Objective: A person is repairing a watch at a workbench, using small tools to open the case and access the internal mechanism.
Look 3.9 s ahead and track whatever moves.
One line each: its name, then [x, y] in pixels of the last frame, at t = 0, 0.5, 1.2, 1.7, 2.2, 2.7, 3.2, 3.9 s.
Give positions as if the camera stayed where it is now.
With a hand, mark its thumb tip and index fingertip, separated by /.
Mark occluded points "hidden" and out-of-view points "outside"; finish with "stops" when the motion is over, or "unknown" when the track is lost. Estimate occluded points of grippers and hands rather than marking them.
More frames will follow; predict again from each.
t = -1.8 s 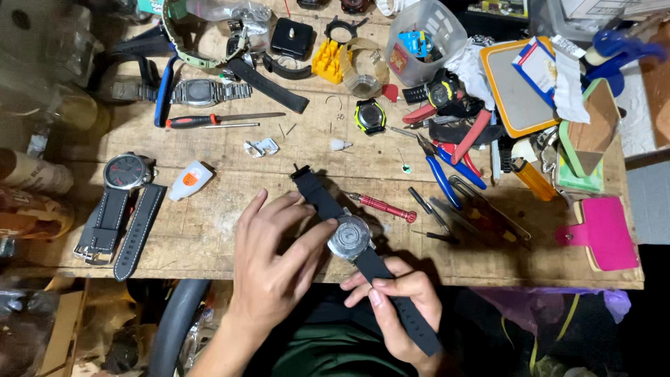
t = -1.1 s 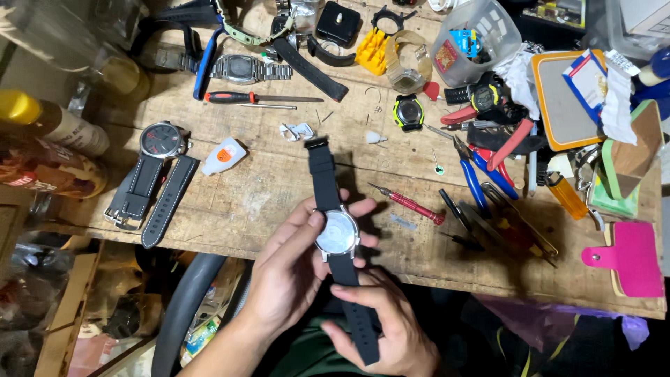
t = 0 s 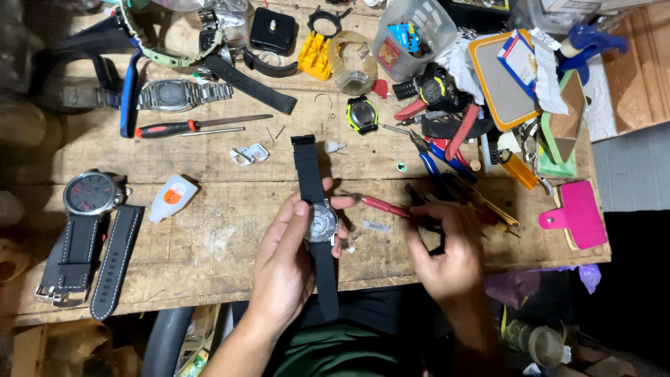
metal case opener wrench with brass knob: [490, 206] [490, 206] [490, 206] [490, 206] [478, 192] [485, 198] [350, 232] [345, 234]
red metal precision screwdriver: [383, 205] [402, 184] stops
left hand: [304, 205]/[333, 183] [319, 215]/[333, 189] [324, 219]/[336, 208] [342, 240]/[339, 196] [333, 220]/[337, 203] [298, 216]/[332, 184] [297, 223]/[327, 185] [301, 225]/[327, 190]
right hand: [405, 222]/[415, 210] [434, 241]/[444, 222] [464, 239]/[470, 231] [483, 230]/[485, 221] [492, 198]/[491, 185] [496, 207]/[491, 200] [359, 249]/[366, 251] [354, 253]/[362, 260]

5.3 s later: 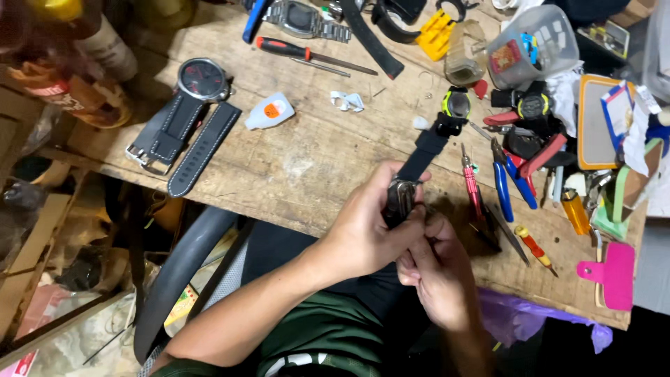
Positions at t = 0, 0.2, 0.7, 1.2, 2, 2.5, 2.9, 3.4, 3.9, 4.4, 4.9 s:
silver watch with black rubber strap: [401, 201] [402, 206] [415, 214] [412, 200] [415, 193] [418, 193] [413, 197] [409, 196] [416, 193] [425, 190] [434, 189]
round steel case back: [401, 200] [401, 205] [414, 211] [413, 198] [417, 192] [418, 192] [417, 198] [407, 193] [416, 192] [426, 191] [427, 191]
metal case opener wrench with brass knob: [406, 204] [408, 208] [434, 220] [514, 198] [541, 216] [554, 222] [552, 221] [560, 225] [567, 230] stops
left hand: [417, 214]/[422, 176] [416, 220]/[423, 185] [422, 218]/[443, 206] [427, 231]/[445, 185] [436, 206]/[444, 175] [427, 197]/[439, 165] [418, 173]/[429, 188] [434, 192]/[430, 188] [438, 202]/[437, 176] [420, 182]/[435, 170] [431, 184]/[438, 153]
right hand: [412, 231]/[419, 242] [418, 236]/[429, 249] [448, 225]/[461, 230] [517, 224]/[519, 219] [551, 223]/[559, 222] [569, 229]/[578, 229] [568, 231]/[574, 232] [571, 233]/[577, 233] [446, 216]/[459, 193] [414, 207]/[441, 180] [415, 211]/[443, 177]

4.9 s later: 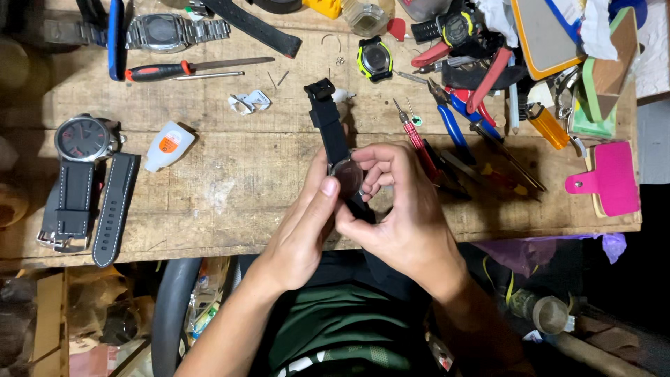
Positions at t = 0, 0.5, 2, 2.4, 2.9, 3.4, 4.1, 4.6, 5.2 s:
silver watch with black rubber strap: [345, 178] [338, 178] [344, 175] [344, 176] [353, 183] [357, 188] [349, 182] stops
round steel case back: [348, 178] [410, 160] [391, 163] stops
white plastic spacer ring: hidden [339, 178] [341, 178] [343, 179] [352, 185] [355, 192] [405, 161] stops
red metal precision screwdriver: [417, 140] [417, 140] [459, 138] [414, 188] [413, 188] [414, 183] [476, 170] [445, 159] [438, 169]
left hand: [329, 181]/[345, 134] [335, 185]/[346, 137] [344, 173]/[355, 139] [346, 177]/[355, 142] [355, 184]/[366, 148] [358, 189]/[383, 164] [340, 201]/[360, 143] [347, 197]/[359, 140] [346, 187]/[357, 139]
right hand: [345, 202]/[358, 158] [411, 178]/[422, 167] [468, 152]/[477, 137] [412, 187]/[413, 175] [404, 180]/[410, 171] [358, 200]/[417, 175] [438, 161]/[457, 166] [442, 161]/[452, 153] [443, 170]/[448, 167]

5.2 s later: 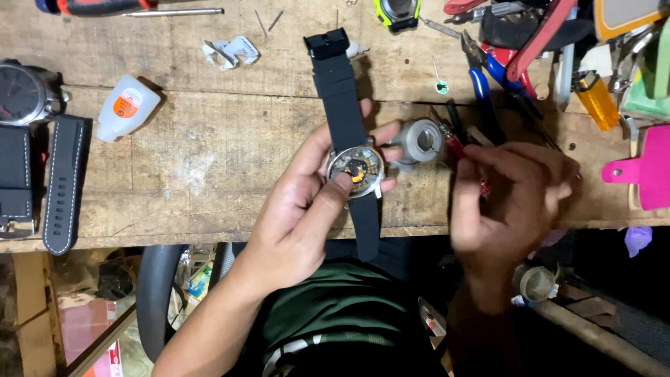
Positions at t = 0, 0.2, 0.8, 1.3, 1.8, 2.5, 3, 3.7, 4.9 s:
silver watch with black rubber strap: [355, 171] [351, 185] [354, 179] [356, 180] [357, 177] [289, 150] [306, 147] [319, 169] [350, 171]
red metal precision screwdriver: [461, 152] [463, 156] [463, 156] [463, 156] [463, 156] [463, 156] [463, 156] [486, 144] [527, 133]
left hand: [352, 180]/[370, 117] [346, 188]/[359, 132] [339, 178]/[343, 135] [340, 178]/[345, 149] [347, 187]/[355, 136] [303, 171]/[264, 108] [318, 172]/[260, 97] [327, 193]/[300, 133] [367, 199]/[333, 137]
right hand: [469, 157]/[477, 153] [381, 192]/[388, 180] [383, 192]/[383, 188] [389, 188]/[388, 180] [391, 185]/[393, 180] [503, 181]/[503, 181] [475, 181]/[482, 178] [508, 167]/[515, 160] [499, 166]/[515, 165]

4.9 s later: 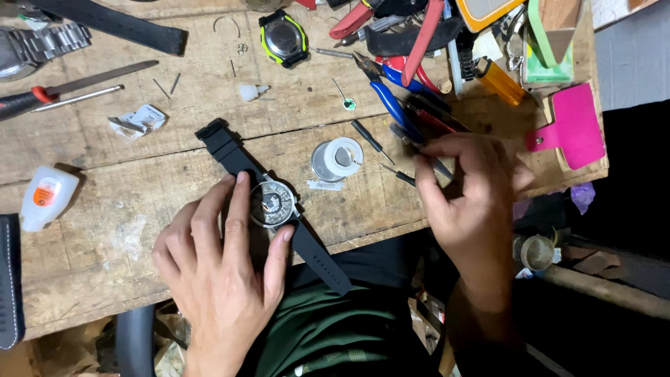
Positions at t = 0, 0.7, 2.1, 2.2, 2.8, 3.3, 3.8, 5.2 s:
dark double-ended spring bar tool: [421, 152] [329, 232] [247, 193] [248, 192] [243, 191] stops
left hand: [289, 227]/[241, 177] [312, 250]/[312, 227] [251, 205]/[243, 198] [253, 204]/[244, 198] [254, 204]/[238, 201] [255, 202]/[240, 206] [260, 202]/[245, 204] [256, 203]/[240, 206]
right hand: [412, 164]/[424, 161] [343, 231]/[342, 221] [309, 193]/[307, 192] [309, 192]/[307, 190] [305, 194]/[305, 191] [305, 195]/[305, 193] [305, 194]/[303, 192] [294, 198]/[293, 192]

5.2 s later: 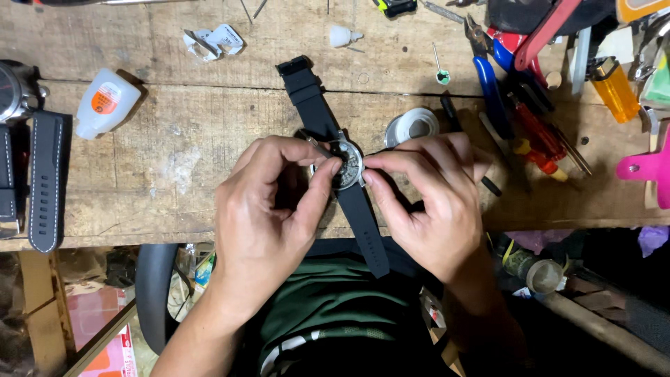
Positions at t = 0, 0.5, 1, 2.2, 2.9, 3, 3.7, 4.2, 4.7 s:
dark double-ended spring bar tool: [319, 148] [266, 141] [227, 110] stops
thin silver screwdriver: hidden hidden hidden outside outside [179, 63] [318, 154] [323, 151] [326, 152]
left hand: [334, 167]/[315, 166] [299, 163]/[275, 161] [223, 136]/[212, 124] [161, 3]/outside [121, 19]/outside [197, 85]/[150, 29] [324, 165]/[322, 149] [331, 164]/[326, 150] [332, 163]/[328, 149]
right hand: [367, 171]/[368, 164] [383, 164]/[385, 162] [394, 163]/[392, 163] [407, 167]/[406, 170] [405, 165]/[404, 168] [403, 166]/[402, 169] [383, 170]/[382, 167] [377, 169]/[376, 168] [377, 167]/[376, 167]

